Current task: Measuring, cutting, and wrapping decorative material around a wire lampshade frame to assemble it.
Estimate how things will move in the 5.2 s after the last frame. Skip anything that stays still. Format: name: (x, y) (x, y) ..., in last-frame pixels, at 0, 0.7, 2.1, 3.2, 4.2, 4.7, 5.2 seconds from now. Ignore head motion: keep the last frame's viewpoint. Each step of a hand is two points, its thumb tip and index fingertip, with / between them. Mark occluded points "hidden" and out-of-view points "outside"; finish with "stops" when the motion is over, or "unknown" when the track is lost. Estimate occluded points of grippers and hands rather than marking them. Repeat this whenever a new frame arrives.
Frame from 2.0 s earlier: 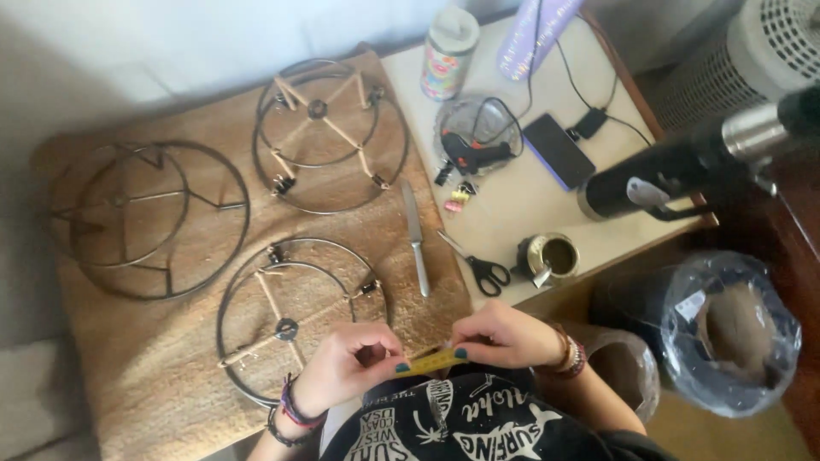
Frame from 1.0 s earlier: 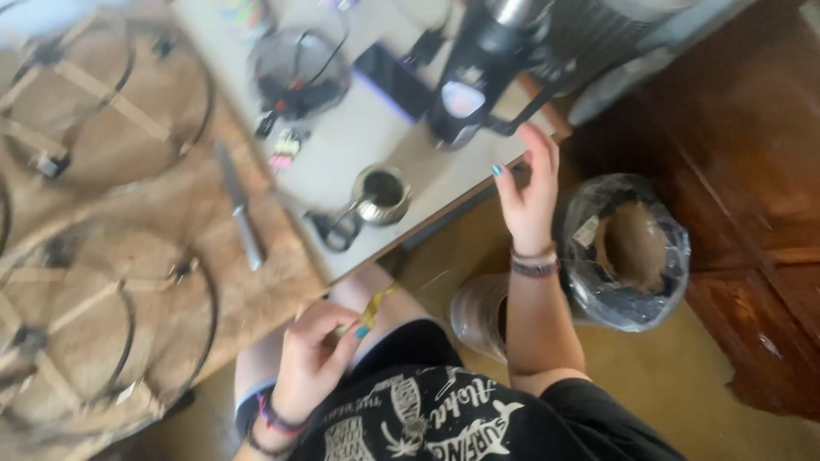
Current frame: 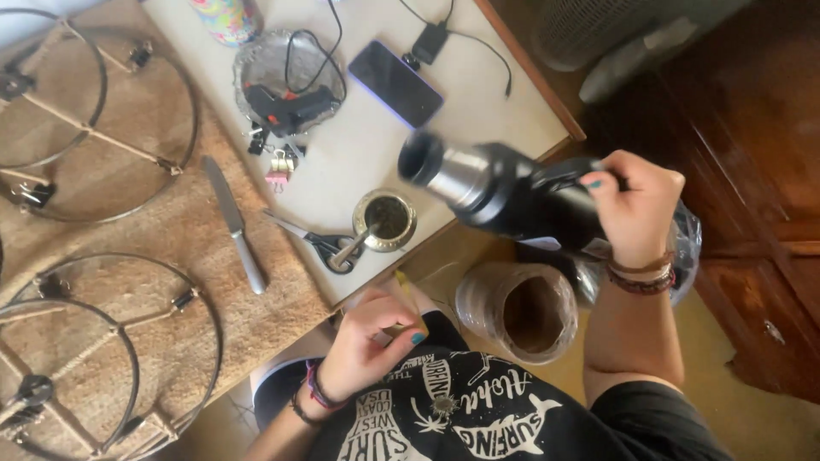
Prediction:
yellow measuring tape: (404, 286) (405, 308) (411, 304) (404, 301) (403, 354) hidden hidden
black steel thermos: (525, 199) (520, 201) (503, 183) (498, 110) stops
mate cup with metal straw: (386, 219) (386, 219) (386, 219) (386, 219) (417, 288) (429, 332) (426, 309)
left hand: (423, 328)/(419, 336) (427, 349)/(420, 353) (429, 343)/(421, 350) (431, 336)/(425, 339) (407, 383)/(404, 384) (409, 373)/(417, 366) (405, 360)/(410, 359)
right hand: (603, 163)/(595, 181) (571, 146)/(605, 193) (581, 117)/(573, 155) (553, 175)/(576, 155) (426, 356)/(422, 230) (466, 385)/(433, 257) (464, 367)/(429, 238)

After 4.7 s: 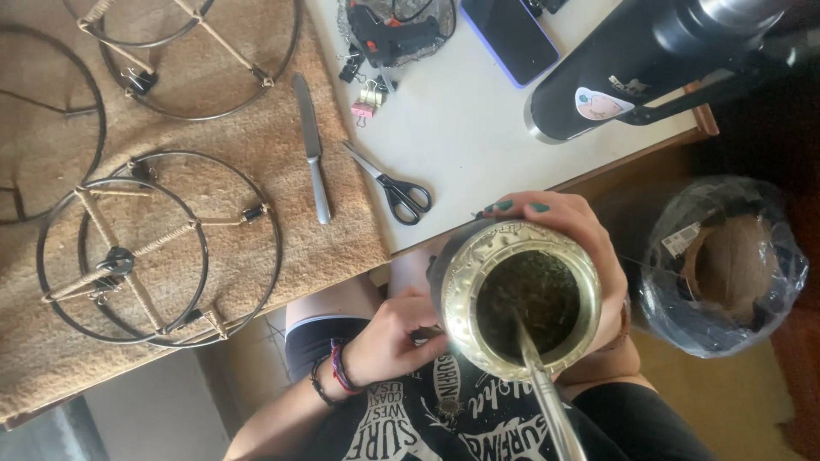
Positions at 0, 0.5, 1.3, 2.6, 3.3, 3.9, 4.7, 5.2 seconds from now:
yellow measuring tape: hidden hidden (465, 301) (592, 268) (512, 261) (448, 325) outside (300, 459)
mate cup with metal straw: (519, 297) (516, 274) (459, 170) stops
tan cord: hidden hidden hidden (505, 268) (667, 258) (484, 301) (316, 432) outside
left hand: (459, 339)/(468, 334) (456, 326)/(461, 325) (460, 317)/(452, 323) (557, 301)/(565, 276) (513, 305)/(509, 301) (481, 331)/(493, 340) outside/(321, 460) outside/(302, 438)
right hand: (549, 365)/(532, 217) (543, 346)/(530, 195) (440, 203)/(485, 143) (516, 268)/(512, 271) (629, 256)/(618, 242) (492, 355)/(488, 287) (338, 438)/(341, 446) outside

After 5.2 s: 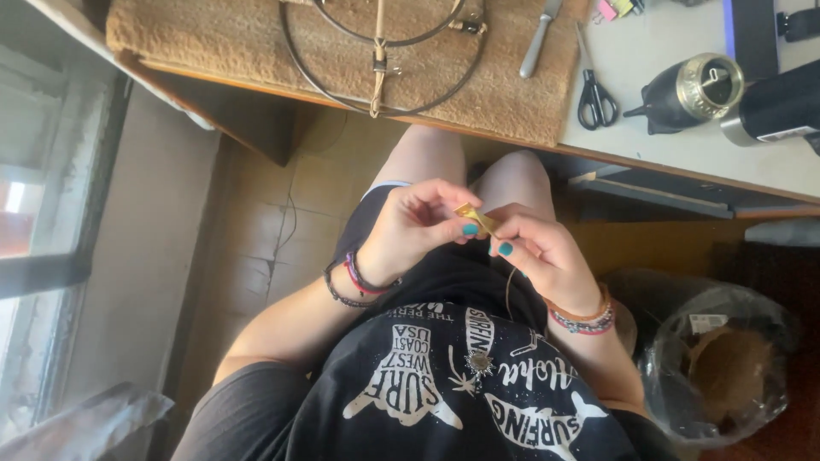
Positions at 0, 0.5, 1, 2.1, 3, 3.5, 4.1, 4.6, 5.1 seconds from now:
yellow measuring tape: (475, 218) (477, 209) (472, 185) (486, 198) (504, 224) (469, 212) (510, 215) (512, 219) (541, 220)
tan cord: (509, 282) (504, 279) (471, 184) (481, 201) (497, 219) (463, 215) (500, 221) (500, 231) (529, 231)
left hand: (481, 231)/(480, 204) (485, 215)/(482, 205) (426, 158)/(423, 151) (466, 196)/(454, 191) (491, 221)/(484, 222) (387, 200)/(378, 198) (465, 212)/(458, 212) (476, 222)/(483, 203) (507, 228)/(505, 230)
right hand: (494, 243)/(489, 251) (489, 221)/(480, 238) (520, 209)/(508, 206) (510, 211)/(499, 208) (512, 224)/(503, 220) (551, 233)/(542, 233) (548, 234)/(540, 234) (545, 241)/(536, 237) (549, 236)/(541, 232)

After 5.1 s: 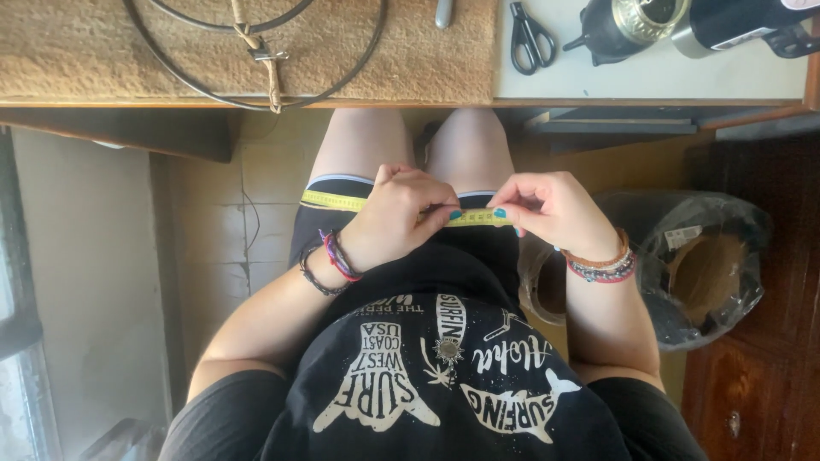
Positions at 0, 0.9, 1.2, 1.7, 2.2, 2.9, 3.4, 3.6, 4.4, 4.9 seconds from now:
yellow measuring tape: (474, 218) (464, 215) (468, 215) (300, 191) stops
black-handled scissors: (525, 28) (525, 28) (525, 28) (525, 28) (529, 18) (529, 151) (457, 173) (451, 175) (455, 16) (462, 14)
tan cord: (477, 211) (466, 209) (471, 211) (476, 209) (495, 166) (437, 84) (471, 132) (466, 129) (449, 120) (483, 122)
left hand: (453, 213)/(451, 215) (456, 213)/(450, 216) (455, 209)/(455, 215) (463, 213)/(468, 217) (458, 171)/(463, 178) (404, 110)/(409, 116) (438, 153)/(439, 166) (433, 154)/(430, 181) (436, 138)/(437, 147) (456, 123)/(458, 120)
right hand: (499, 212)/(491, 209) (478, 211)/(475, 211) (486, 213)/(479, 211) (491, 195)/(480, 191) (545, 59)/(550, 21) (516, 178)/(517, 146) (441, 222)/(459, 204) (438, 222)/(458, 213) (477, 53)/(483, 25) (491, 129)/(475, 140)

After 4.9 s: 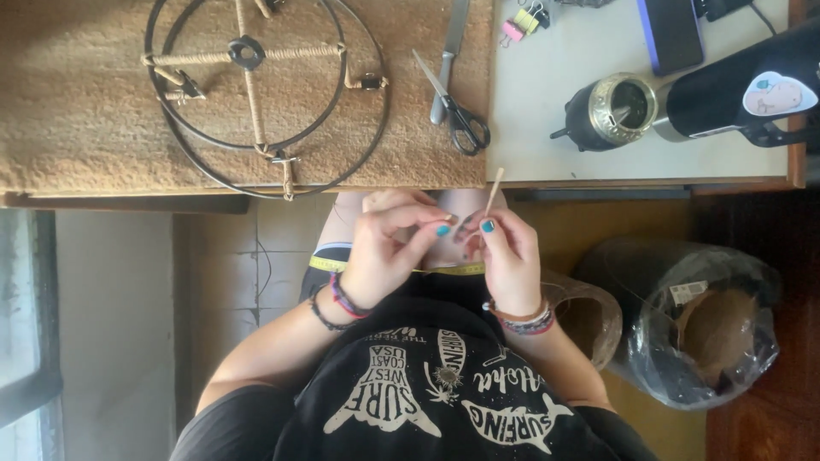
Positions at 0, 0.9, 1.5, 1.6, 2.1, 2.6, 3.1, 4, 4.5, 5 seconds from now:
black-handled scissors: (454, 110) (454, 110) (454, 110) (454, 110) (454, 110) (454, 110) (454, 110) (460, 116) (454, 263) (451, 276)
tan cord: (471, 218) (420, 265) (451, 285) (445, 271) (444, 276) (430, 259) (446, 253) (419, 209) (431, 244) (434, 270)
left hand: (445, 224)/(447, 221) (326, 199)/(339, 206) (432, 289)/(432, 283) (388, 277)/(394, 274) (451, 302)/(452, 254) (362, 269)/(369, 263) (416, 260)/(413, 259) (396, 225)/(405, 243) (422, 252)/(429, 265) (430, 278)/(435, 291)
right hand: (481, 220)/(466, 227) (492, 277)/(482, 277) (468, 282)/(458, 284) (493, 272)/(482, 271) (453, 277)/(448, 278) (494, 255)/(483, 262) (478, 250)/(467, 257) (468, 146)/(471, 126) (453, 314)/(447, 274) (442, 310)/(444, 292)

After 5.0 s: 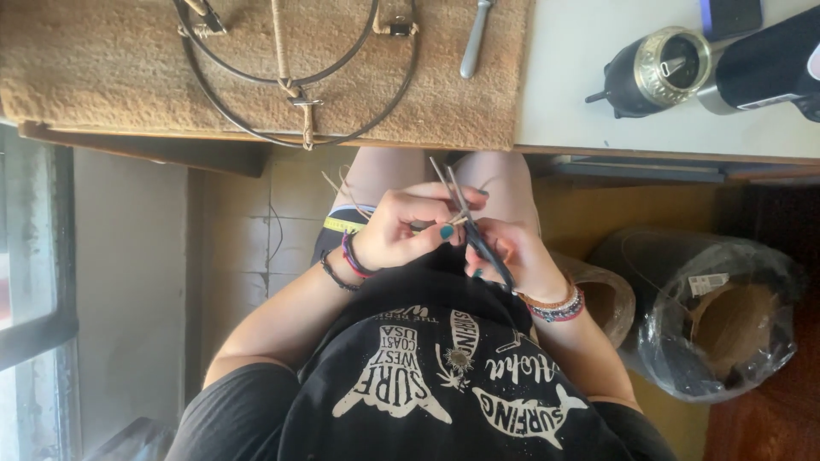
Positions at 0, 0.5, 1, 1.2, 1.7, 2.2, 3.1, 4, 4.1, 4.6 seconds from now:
black-handled scissors: (473, 232) (501, 65) (494, 69) stops
tan cord: (457, 220) (453, 217) (441, 141) (464, 147) (480, 163) (434, 205) (439, 230) (449, 231) (459, 232) (454, 165)
left hand: (453, 229)/(456, 243) (445, 227)/(449, 241) (438, 156)/(456, 164) (459, 159)/(479, 156) (478, 173)/(492, 184) (348, 145)/(356, 146) (353, 230)/(363, 223) (410, 240)/(414, 226) (448, 246)/(449, 214) (426, 181)/(430, 199)
right hand: (460, 267)/(462, 250) (509, 102)/(520, 78) (486, 176)/(471, 186) (474, 186)/(458, 183) (467, 193)/(460, 184) (522, 232)/(512, 229) (527, 237)/(516, 239) (498, 225)/(490, 229) (481, 223)/(475, 225) (517, 87)/(513, 62)

